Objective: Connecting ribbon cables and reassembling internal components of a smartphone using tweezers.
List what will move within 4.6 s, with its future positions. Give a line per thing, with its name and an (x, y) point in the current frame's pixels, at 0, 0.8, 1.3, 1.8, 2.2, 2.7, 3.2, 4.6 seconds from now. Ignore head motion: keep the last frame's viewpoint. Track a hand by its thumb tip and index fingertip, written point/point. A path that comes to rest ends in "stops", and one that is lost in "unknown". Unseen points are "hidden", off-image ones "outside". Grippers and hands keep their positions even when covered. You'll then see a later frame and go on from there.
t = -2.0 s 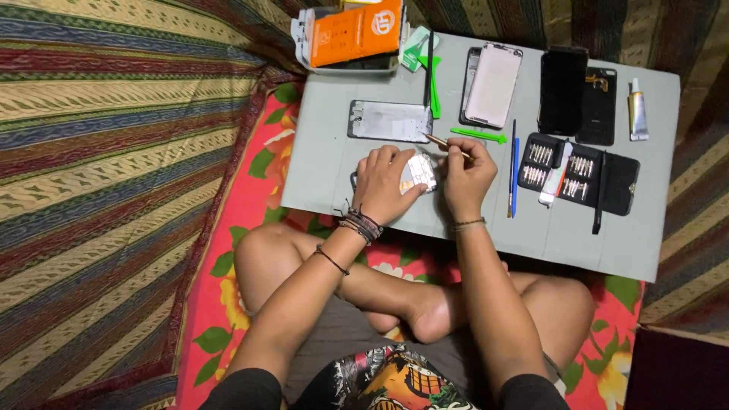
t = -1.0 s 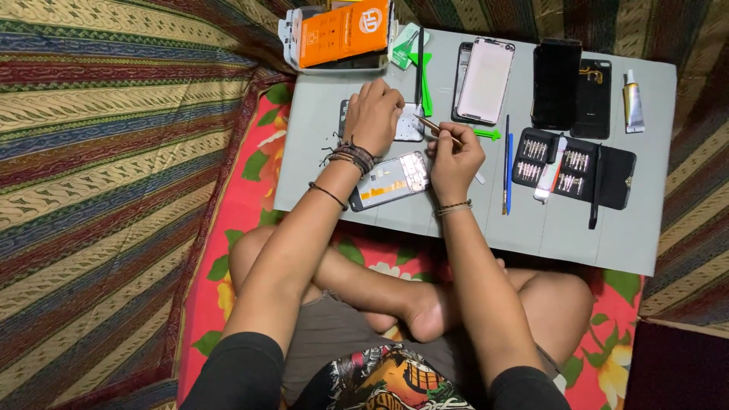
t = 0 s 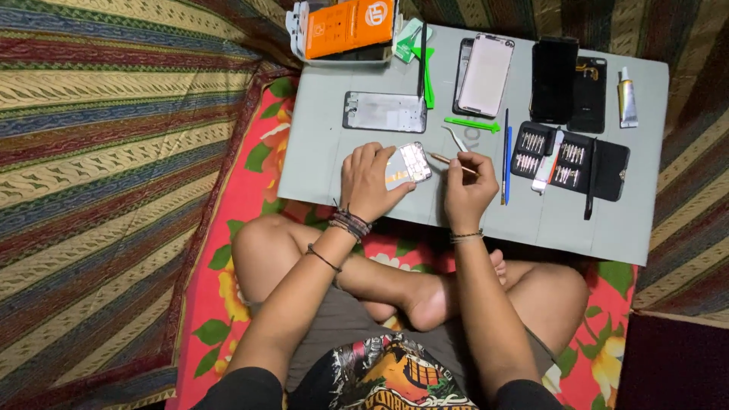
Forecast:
gold precision screwdriver: (453, 164) (448, 172) (444, 173) (426, 165) (428, 159) (431, 152) (428, 159) (453, 169)
right hand: (456, 158)/(459, 155) (452, 168)/(452, 166) (450, 166)/(449, 162) (431, 167)/(420, 156) (436, 162)/(432, 161) (439, 160)/(432, 144) (436, 164)/(432, 152) (459, 166)/(461, 153)

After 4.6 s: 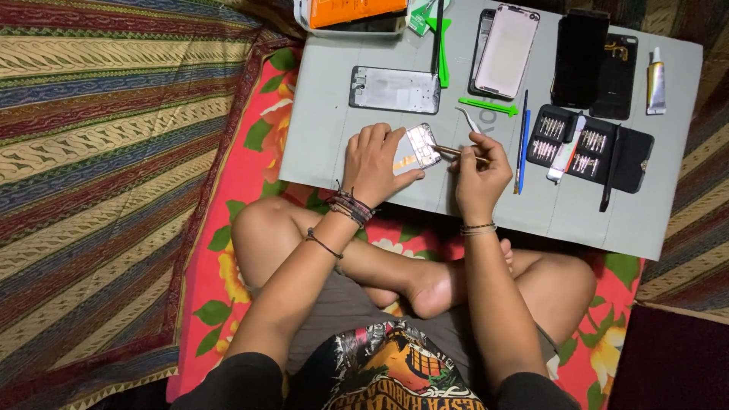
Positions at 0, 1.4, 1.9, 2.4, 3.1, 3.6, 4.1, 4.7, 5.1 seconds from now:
gold precision screwdriver: (461, 154) (458, 143) (465, 137) (468, 137) (461, 154) (444, 162) (442, 162) (434, 155) (423, 152)
left hand: (422, 174)/(402, 131) (424, 134)/(424, 133) (416, 84)/(415, 80) (408, 96)/(410, 93) (408, 180)/(387, 137) stops
right hand: (469, 151)/(471, 137) (466, 138)/(469, 123) (474, 134)/(477, 124) (476, 132)/(479, 123) (472, 150)/(468, 143) (457, 159)/(450, 153) (455, 159)/(446, 153) (439, 148)/(439, 145) (430, 150)/(425, 144)

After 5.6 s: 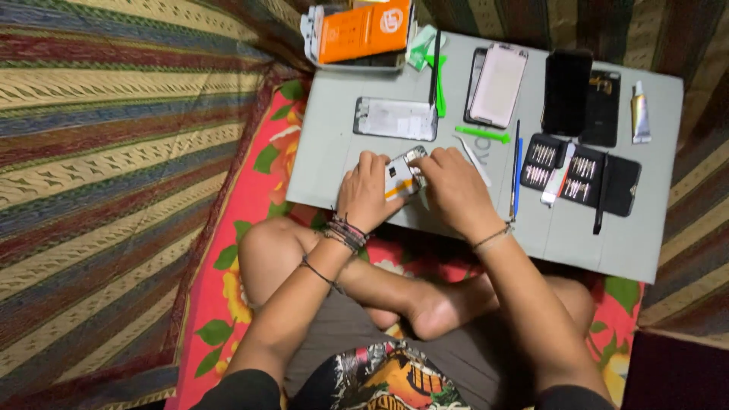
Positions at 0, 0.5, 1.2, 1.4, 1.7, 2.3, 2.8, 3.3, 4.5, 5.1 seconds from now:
gold precision screwdriver: (416, 171) (417, 171) (418, 180) (422, 174) (424, 175) (445, 178) (459, 177) (460, 176) (467, 174) (449, 195)
left hand: (400, 200)/(386, 161) (400, 201)/(385, 162) (402, 201)/(385, 163) (404, 201)/(385, 163) (402, 202)/(386, 162) (404, 203)/(386, 163) (414, 195)/(403, 157) (429, 167)/(426, 166) (397, 156)/(392, 137) (398, 201)/(382, 164)
right hand: (428, 177)/(423, 169) (427, 179)/(423, 166) (433, 185)/(424, 170) (432, 183)/(425, 168) (431, 182)/(428, 165) (451, 176)/(452, 171) (464, 172)/(466, 170) (468, 172)/(469, 170) (471, 172)/(473, 171) (449, 197)/(449, 194)

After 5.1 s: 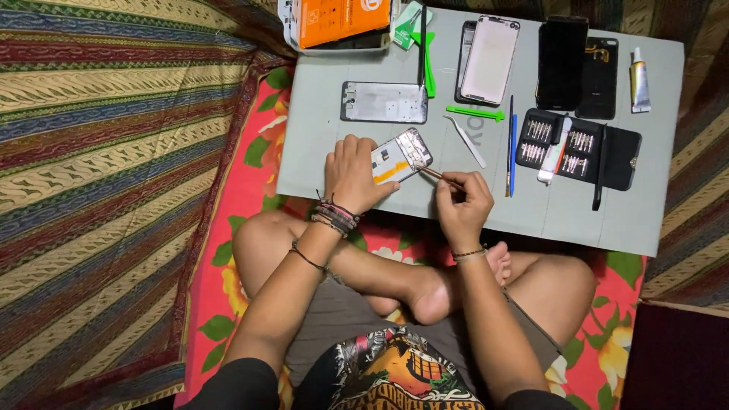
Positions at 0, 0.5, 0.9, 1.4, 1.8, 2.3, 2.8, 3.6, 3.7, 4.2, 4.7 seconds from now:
gold precision screwdriver: (443, 179) (438, 180) (437, 179) (438, 179) (423, 167) (427, 168) (437, 177) (433, 176) (432, 176) (415, 166) (417, 164)
right hand: (443, 181)/(443, 177) (439, 182)/(439, 180) (440, 182)/(439, 179) (440, 181)/(439, 180) (427, 165)/(427, 158) (429, 173)/(430, 162) (440, 178)/(440, 176) (436, 180)/(433, 176) (436, 178)/(432, 175) (427, 172)/(417, 161) (426, 170)/(418, 162)

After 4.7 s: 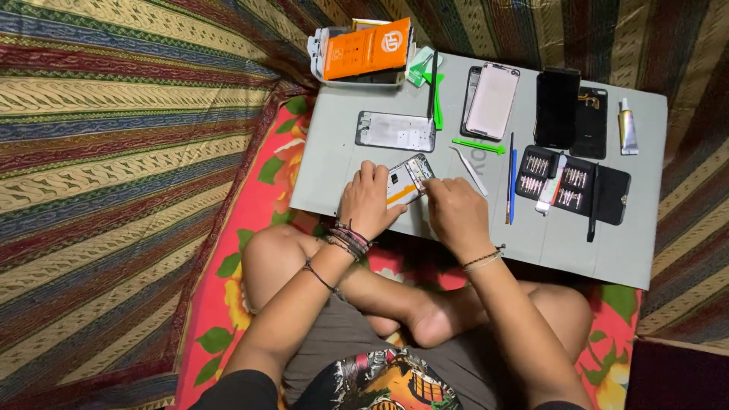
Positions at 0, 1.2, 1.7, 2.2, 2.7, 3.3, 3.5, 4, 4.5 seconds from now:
gold precision screwdriver: (424, 188) hidden (426, 188) (443, 196) (450, 197) stops
left hand: (402, 210)/(383, 181) (398, 204)/(383, 180) (400, 207)/(383, 179) (400, 208)/(383, 178) (401, 209)/(383, 177) (405, 208)/(386, 169) (407, 209)/(387, 169) (413, 200)/(404, 172) (422, 187)/(417, 186)
right hand: (432, 194)/(424, 186) (434, 189)/(429, 186) (437, 194)/(429, 182) (448, 194)/(446, 189) (455, 191)/(453, 188) stops

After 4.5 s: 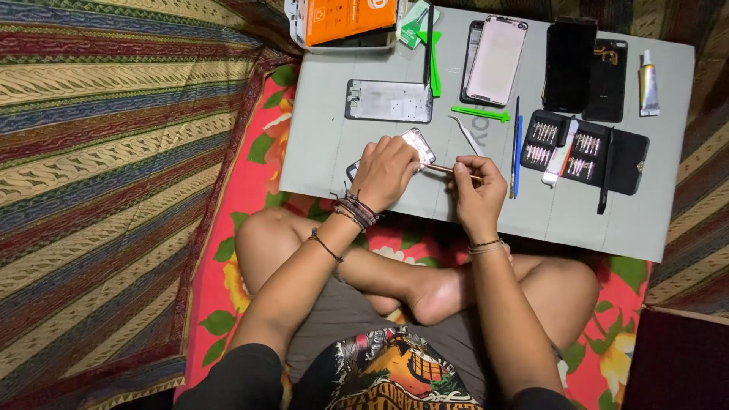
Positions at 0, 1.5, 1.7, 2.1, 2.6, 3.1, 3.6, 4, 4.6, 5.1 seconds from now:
gold precision screwdriver: (454, 172) (455, 173) (447, 181) (441, 181) (441, 181) (437, 175) (435, 170) (435, 171) (428, 167) (425, 168)
left hand: (419, 163)/(414, 162) (407, 186)/(385, 145) stops
right hand: (459, 165)/(459, 161) (453, 176)/(456, 167) (446, 182)/(447, 177) (442, 184)/(442, 180) (442, 183)/(442, 179) (444, 175)/(444, 177) (442, 175)/(436, 168) (443, 175)/(440, 174) (432, 175)/(432, 162) (433, 173)/(430, 163)

